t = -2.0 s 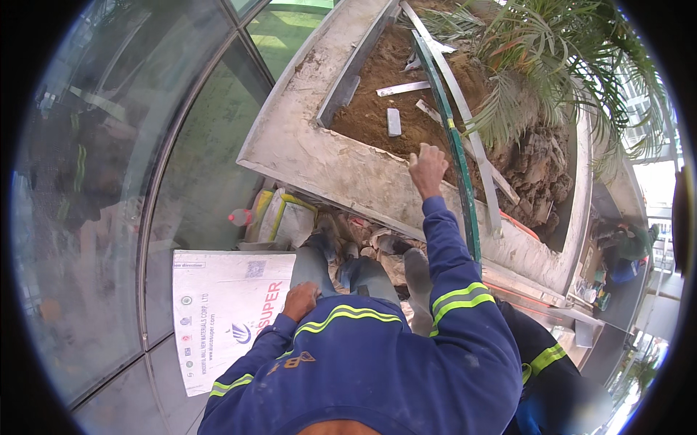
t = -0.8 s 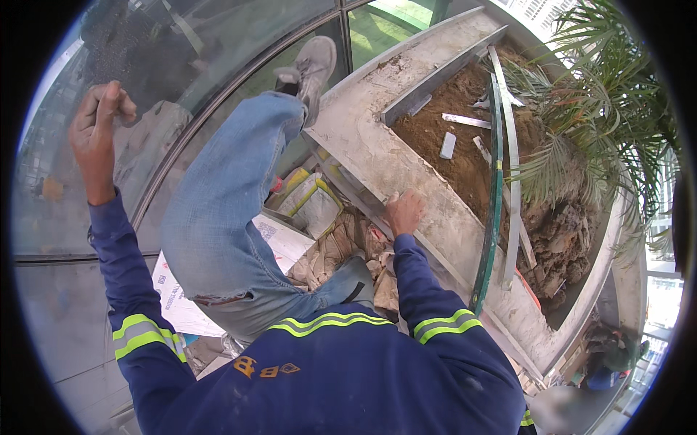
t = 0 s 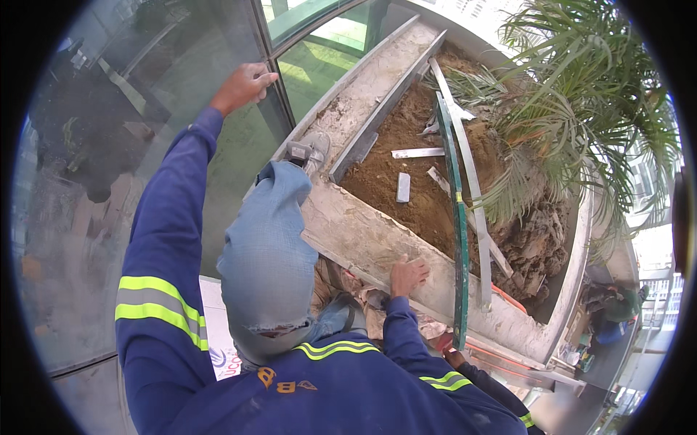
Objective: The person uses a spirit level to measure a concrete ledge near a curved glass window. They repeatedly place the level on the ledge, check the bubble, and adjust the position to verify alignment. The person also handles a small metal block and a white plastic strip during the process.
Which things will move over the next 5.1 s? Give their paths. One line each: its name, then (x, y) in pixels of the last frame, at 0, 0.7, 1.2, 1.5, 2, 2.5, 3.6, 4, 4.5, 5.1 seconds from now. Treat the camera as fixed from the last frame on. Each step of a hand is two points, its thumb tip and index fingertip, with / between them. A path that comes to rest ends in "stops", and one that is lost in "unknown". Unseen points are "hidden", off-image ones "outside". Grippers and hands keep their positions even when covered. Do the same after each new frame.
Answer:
small grey rectangular block: (403, 187) (403, 187) (403, 187) (403, 187) (403, 187) (404, 190) (440, 78) (431, 94) (449, 100) (462, 98)
left hand: (278, 76)/(265, 88) (360, 73)/(359, 70) (421, 43)/(416, 42) (392, 54)/(380, 60) (374, 10)/(367, 29) (358, 35)/(354, 54) (341, 33)/(339, 42) (339, 8)/(337, 13) outside (353, 3)/outside
right hand: (399, 256)/(416, 260) (410, 264)/(427, 272) (414, 269)/(431, 279) (406, 277)/(424, 286) (401, 219)/(414, 222) (395, 202)/(412, 199) (436, 78)/(453, 86) (428, 88)/(444, 98) (447, 89)/(461, 98) (461, 81)/(474, 92)

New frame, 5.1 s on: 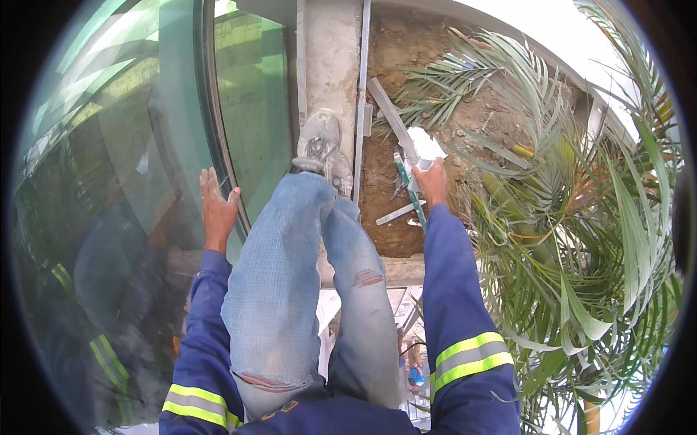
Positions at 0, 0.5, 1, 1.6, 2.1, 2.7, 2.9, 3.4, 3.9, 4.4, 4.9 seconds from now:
green spirit level: (412, 194) (412, 194) (412, 194) (412, 194) (412, 194) (412, 194) (412, 194) (420, 227) (439, 241) (456, 197) (420, 102)
small grey rectangular block: (420, 171) (422, 108) (398, 55) (415, 77) stops
left hand: (235, 190)/(210, 169) (261, 114)/(256, 107) (318, 37)/(318, 31) (317, 43)/(318, 40) (318, 44)/(318, 41) (310, 40)/(310, 37) (306, 35)/(305, 32) (305, 36)/(304, 34) (323, 45)/(320, 42) (460, 162)/(473, 160) (390, 57)/(388, 57)
right hand: (415, 166)/(434, 163) (417, 104)/(436, 102) (395, 54)/(402, 49) (385, 15)/(376, 20) (382, 6)/(375, 11) (386, 92)/(389, 92) (385, 140)/(388, 141) (413, 216)/(412, 218) (430, 247)/(442, 250) (465, 207)/(455, 199) (419, 162)/(419, 166)

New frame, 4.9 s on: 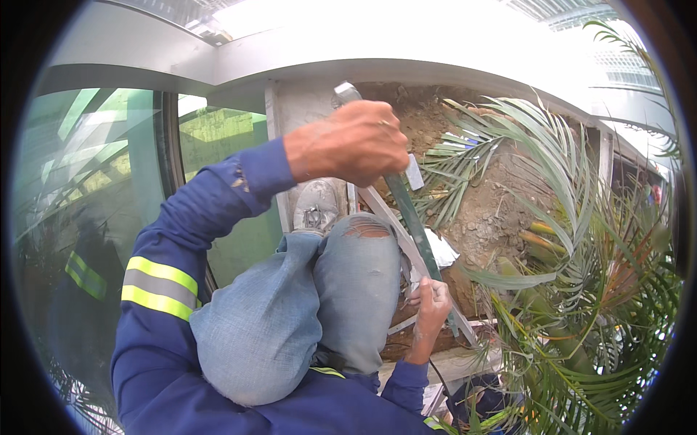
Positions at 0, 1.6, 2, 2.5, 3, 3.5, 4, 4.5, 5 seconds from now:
green spirit level: (414, 226) (466, 196) (463, 117) (381, 105) (378, 92) (385, 92) (392, 96) (391, 95) (388, 89)
right hand: (423, 280)/(425, 281) (398, 206)/(403, 192) (458, 128)/(457, 114) (430, 120)/(421, 110) (427, 103)/(412, 93) (424, 103)/(413, 90) (440, 155)/(456, 146) (438, 172)/(454, 171) (470, 98)/(465, 109)

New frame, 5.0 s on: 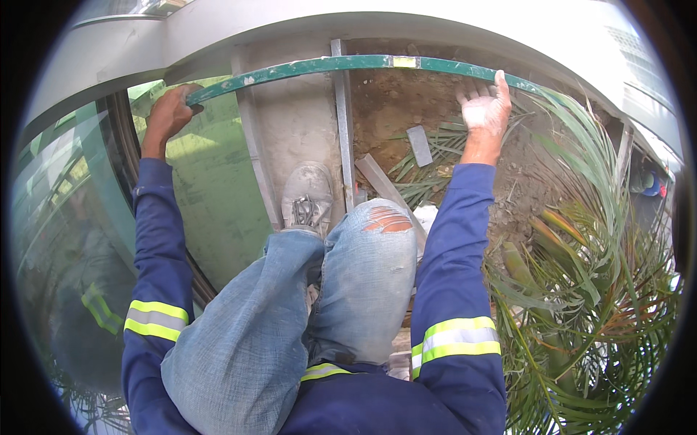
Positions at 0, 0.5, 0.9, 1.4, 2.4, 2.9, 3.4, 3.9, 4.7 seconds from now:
green spirit level: (404, 62) (404, 61) (404, 59) (403, 58) (403, 59) (385, 45) (387, 47) (392, 50) (396, 50)
small grey rectangular block: (419, 146) (419, 146) (419, 146) (419, 146) (419, 146) (419, 146) (419, 146) (394, 107) (358, 92)
left hand: (198, 106)/(199, 89) (232, 97)/(228, 78) (229, 96)/(232, 81) (228, 93)/(231, 81) (228, 91)/(224, 82) (225, 87)/(220, 80) (224, 89)/(221, 81) stops
right hand: (501, 73)/(488, 79) (493, 68)/(487, 71) (494, 69)/(488, 68) (493, 66)/(488, 67) (498, 70)/(488, 73) (407, 91)/(388, 94) (381, 108)/(387, 100) (383, 119)/(401, 107) (365, 89)/(366, 86)

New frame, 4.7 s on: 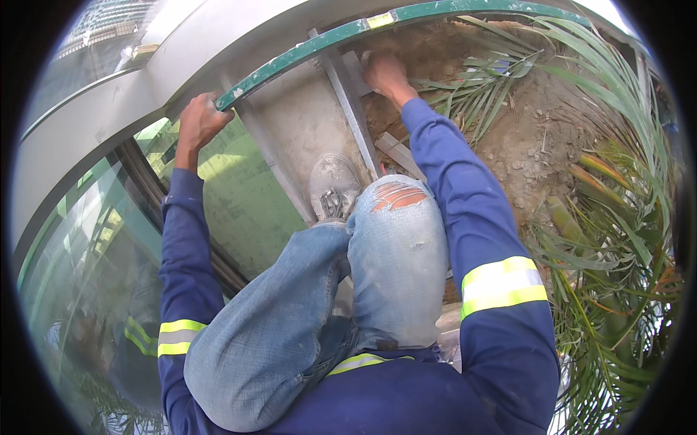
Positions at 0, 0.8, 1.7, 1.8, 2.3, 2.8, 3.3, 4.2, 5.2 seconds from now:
left hand: (226, 112)/(223, 104) (225, 116)/(220, 109) (227, 114)/(225, 102) (227, 114)/(225, 102) (223, 109)/(221, 98) (224, 108)/(224, 95) (218, 113)/(215, 100) (214, 112)/(212, 103) (211, 121)/(207, 110)
right hand: (364, 68)/(365, 65) (362, 70)/(363, 69) (390, 94)/(390, 90) (392, 94)/(391, 91) (397, 92)/(398, 89) (448, 2)/outside outside (453, 60)/(478, 51) (451, 66)/(479, 55)

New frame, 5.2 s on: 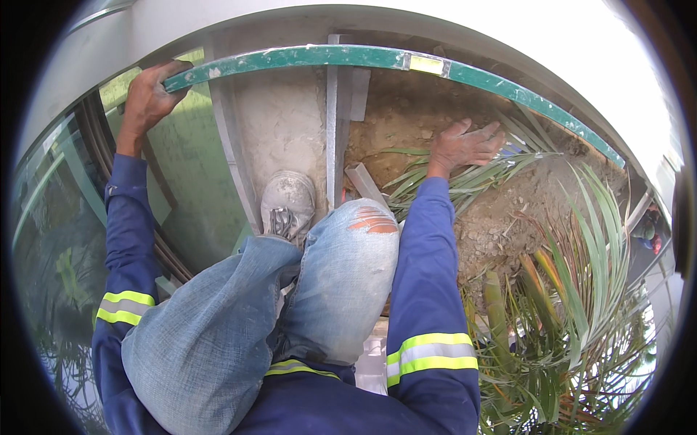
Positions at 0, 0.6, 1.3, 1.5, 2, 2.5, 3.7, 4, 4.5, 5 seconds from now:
green spirit level: (426, 64) (434, 42) outside outside outside stops
long grey stone slab: (335, 136) (335, 136) (335, 136) (335, 136) (339, 134) (341, 127) (335, 132) (333, 134) (340, 128) (342, 120)
left hand: (187, 83)/(188, 67) (198, 72)/(197, 56) (228, 12)/outside (223, 8)/outside (368, 112)/(323, 109) (342, 109)/(326, 110) (337, 114)/(319, 115) (339, 113)/(320, 114) (344, 107)/(326, 101) (344, 139)/(331, 123)
right hand: (464, 120)/(498, 125) (463, 114)/(496, 119) (437, 151)/(456, 145) (410, 146)/(425, 134) (371, 101)/(379, 89) (359, 84)/(370, 85) (365, 79)/(374, 77) (361, 78)/(374, 74) (365, 80)/(378, 76) (324, 84)/(349, 90)

